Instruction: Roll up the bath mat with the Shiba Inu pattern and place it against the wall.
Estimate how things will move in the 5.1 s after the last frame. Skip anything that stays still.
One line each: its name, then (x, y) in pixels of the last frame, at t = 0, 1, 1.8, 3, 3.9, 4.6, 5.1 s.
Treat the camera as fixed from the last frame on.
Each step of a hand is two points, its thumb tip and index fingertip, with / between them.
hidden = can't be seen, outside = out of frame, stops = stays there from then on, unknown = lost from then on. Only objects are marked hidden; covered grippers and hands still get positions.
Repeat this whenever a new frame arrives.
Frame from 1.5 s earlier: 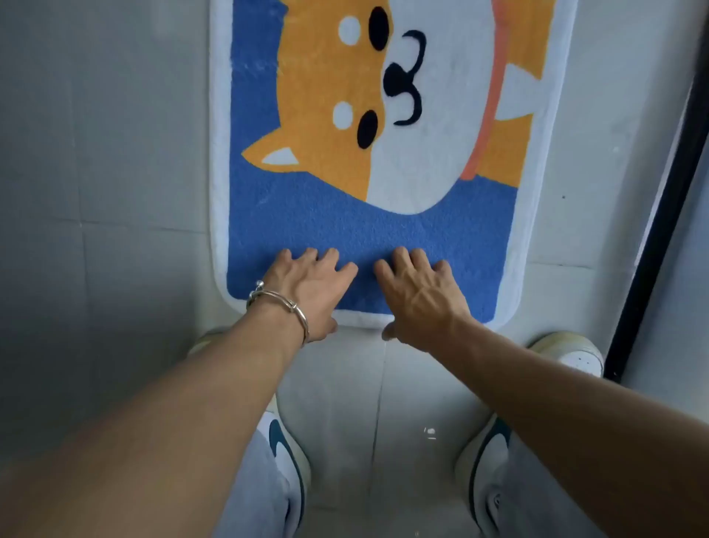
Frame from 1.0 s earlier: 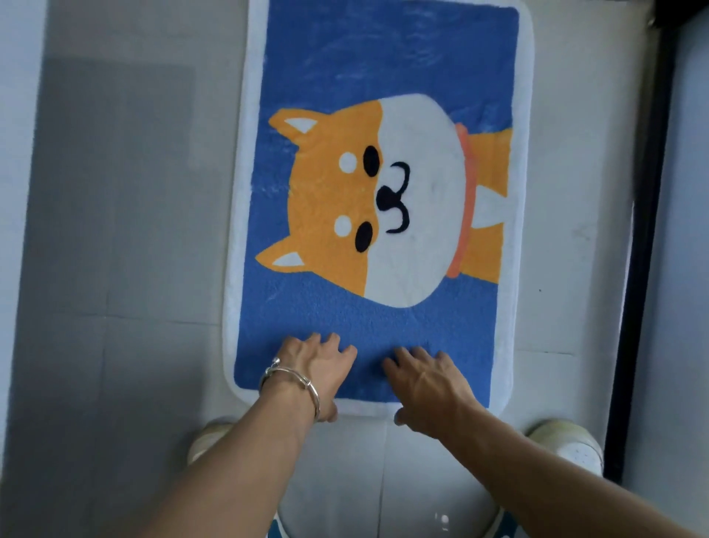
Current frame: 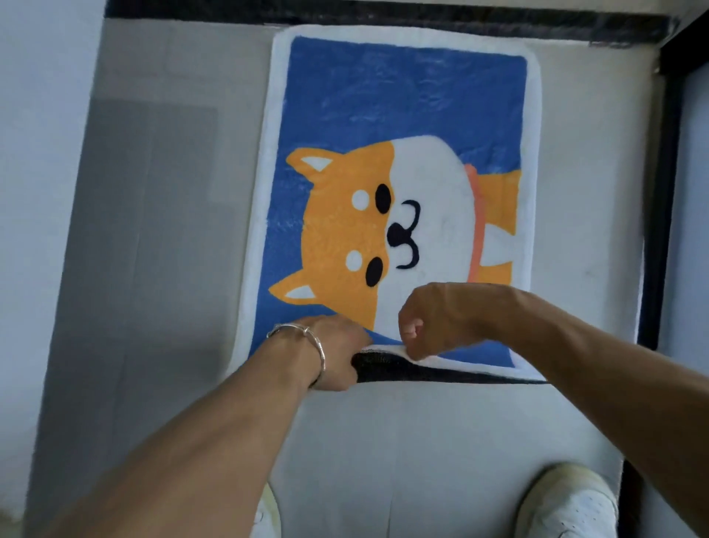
blue Shiba Inu bath mat: (397, 216) (391, 209) (389, 218) (389, 219) (388, 214) (389, 207) (389, 202)
left hand: (352, 363)/(356, 365) (344, 254)/(344, 240) (339, 340)/(357, 300) (345, 340)/(355, 326) (348, 320)/(360, 301) (343, 314)/(377, 279) (346, 299)/(379, 258)
right hand: (405, 349)/(408, 350) (351, 300)/(347, 242) (400, 374)/(396, 305) (398, 353)/(402, 334) (396, 327)/(403, 310) (406, 318)/(401, 297) (405, 300)/(402, 271)

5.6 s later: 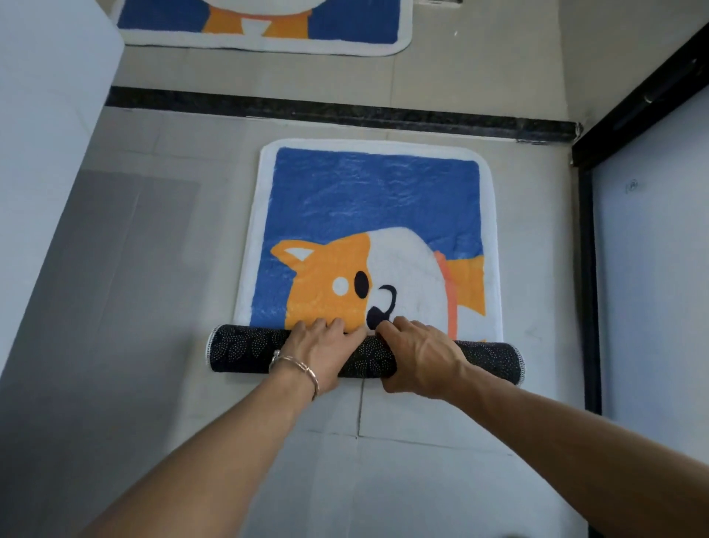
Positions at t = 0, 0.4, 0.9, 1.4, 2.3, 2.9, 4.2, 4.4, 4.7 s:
blue Shiba Inu bath mat: (371, 272) (371, 272) (373, 271) (372, 277) (372, 295) (375, 299) (376, 286) stops
left hand: (332, 358)/(361, 321) (337, 356)/(363, 314) (337, 351)/(355, 316) (348, 358)/(360, 307) (360, 380)/(363, 334) (364, 377)/(367, 329) (359, 335)/(355, 297) (359, 346)/(366, 268) (353, 329)/(354, 282)
right hand: (384, 371)/(380, 335) (391, 369)/(381, 329) (390, 359)/(384, 322) (400, 365)/(382, 328) (387, 381)/(384, 343) (385, 383)/(382, 342) (382, 342)/(386, 292) (382, 338)/(386, 294) (382, 343)/(383, 281)

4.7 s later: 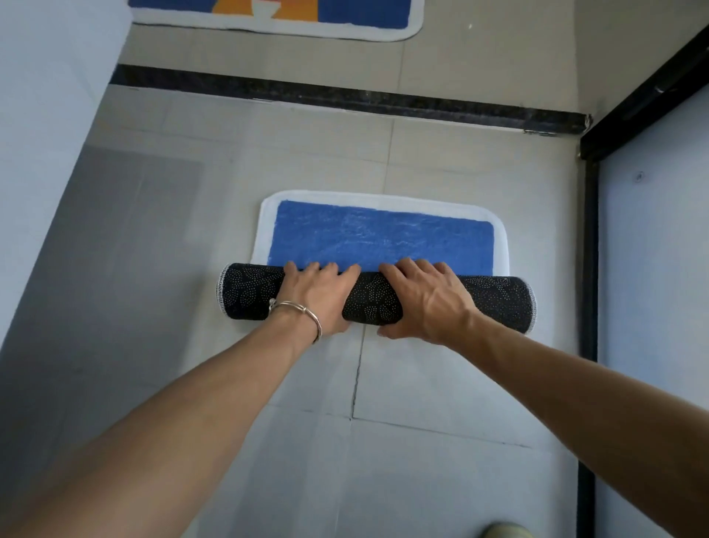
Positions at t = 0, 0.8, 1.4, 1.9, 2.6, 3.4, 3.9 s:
blue Shiba Inu bath mat: (377, 272) (377, 287) (374, 299) (372, 306) (373, 298) (367, 152) hidden
left hand: (351, 313)/(354, 267) (353, 334)/(359, 264) (355, 339)/(353, 277) (360, 340)/(356, 273) (348, 319)/(360, 261) (314, 184)/(354, 93) unknown
right hand: (378, 327)/(382, 267) (380, 329)/(384, 283) (372, 333)/(380, 283) (364, 332)/(377, 288) (364, 325)/(375, 269) (398, 194)/(374, 98) unknown

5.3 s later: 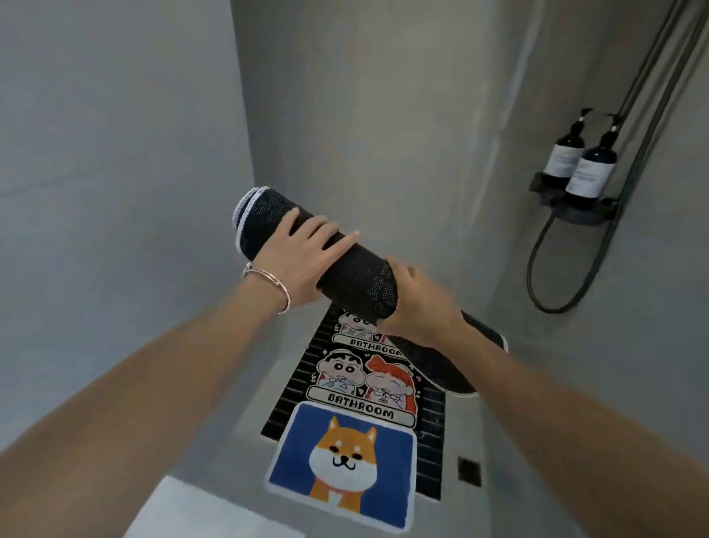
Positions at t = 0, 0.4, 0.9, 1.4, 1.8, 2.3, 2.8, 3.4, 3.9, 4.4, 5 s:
blue Shiba Inu bath mat: (366, 286) (305, 283) (295, 366) (300, 429) (293, 478) outside outside outside (237, 537) stops
left hand: (324, 284)/(353, 228) (266, 292)/(267, 239) (270, 357)/(233, 363) (294, 415)/(274, 422) (290, 469)/(270, 471) (245, 525)/outside outside outside (238, 511)/(217, 521) (259, 488)/(240, 496) (241, 535)/outside
right hand: (371, 324)/(382, 260) (314, 305)/(306, 262) (303, 381)/(296, 355) (301, 439)/(293, 433) (291, 485)/(284, 483) outside/(253, 529) outside/(240, 532) outside/(235, 532) (257, 521)/(247, 509) (271, 498)/(264, 481) (271, 508)/(266, 497)

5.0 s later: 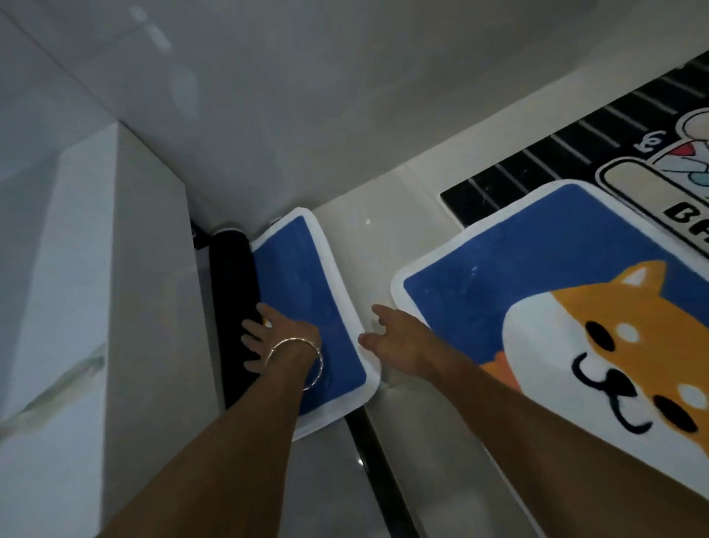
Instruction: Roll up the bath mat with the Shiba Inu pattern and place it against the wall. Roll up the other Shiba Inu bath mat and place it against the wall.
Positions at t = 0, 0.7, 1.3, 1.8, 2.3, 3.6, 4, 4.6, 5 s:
blue Shiba Inu bath mat: (288, 322) (282, 321) (283, 334) (278, 329) (329, 304) hidden (283, 317) (282, 329) (282, 329)
left hand: (297, 324)/(256, 307) (262, 336)/(254, 340) (306, 343)/(275, 354) (279, 330)/(254, 338) (318, 316)/(313, 250) unknown
right hand: (357, 330)/(371, 301) (313, 346)/(307, 309) (314, 370)/(302, 330) (263, 413)/(298, 324) (355, 322)/(342, 287) (336, 327)/(331, 316) (324, 339)/(311, 318) (327, 323)/(329, 282) (364, 299)/(370, 259)

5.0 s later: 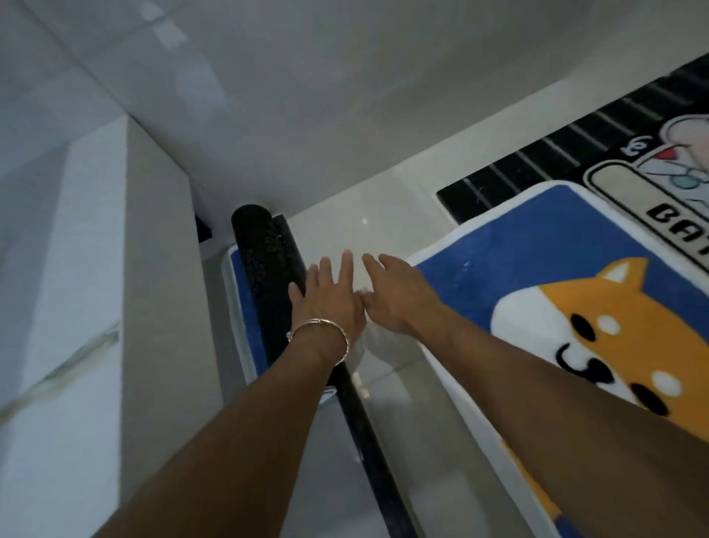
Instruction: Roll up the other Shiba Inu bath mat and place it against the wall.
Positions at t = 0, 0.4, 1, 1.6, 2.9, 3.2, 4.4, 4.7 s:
blue Shiba Inu bath mat: (582, 355) (582, 355) (582, 355) (613, 397) (507, 314) (502, 302) (502, 325) (502, 328)
left hand: (358, 287)/(345, 247) (475, 334)/(464, 319) outside/(697, 437) outside (521, 456)/(521, 435) (497, 428)/(514, 403) (515, 465)/(506, 428) (493, 459)/(497, 437)
right hand: (360, 289)/(366, 252) (528, 373)/(519, 342) outside outside (587, 477)/(564, 431) (596, 474)/(579, 429) (533, 463)/(546, 436) (537, 479)/(544, 447)

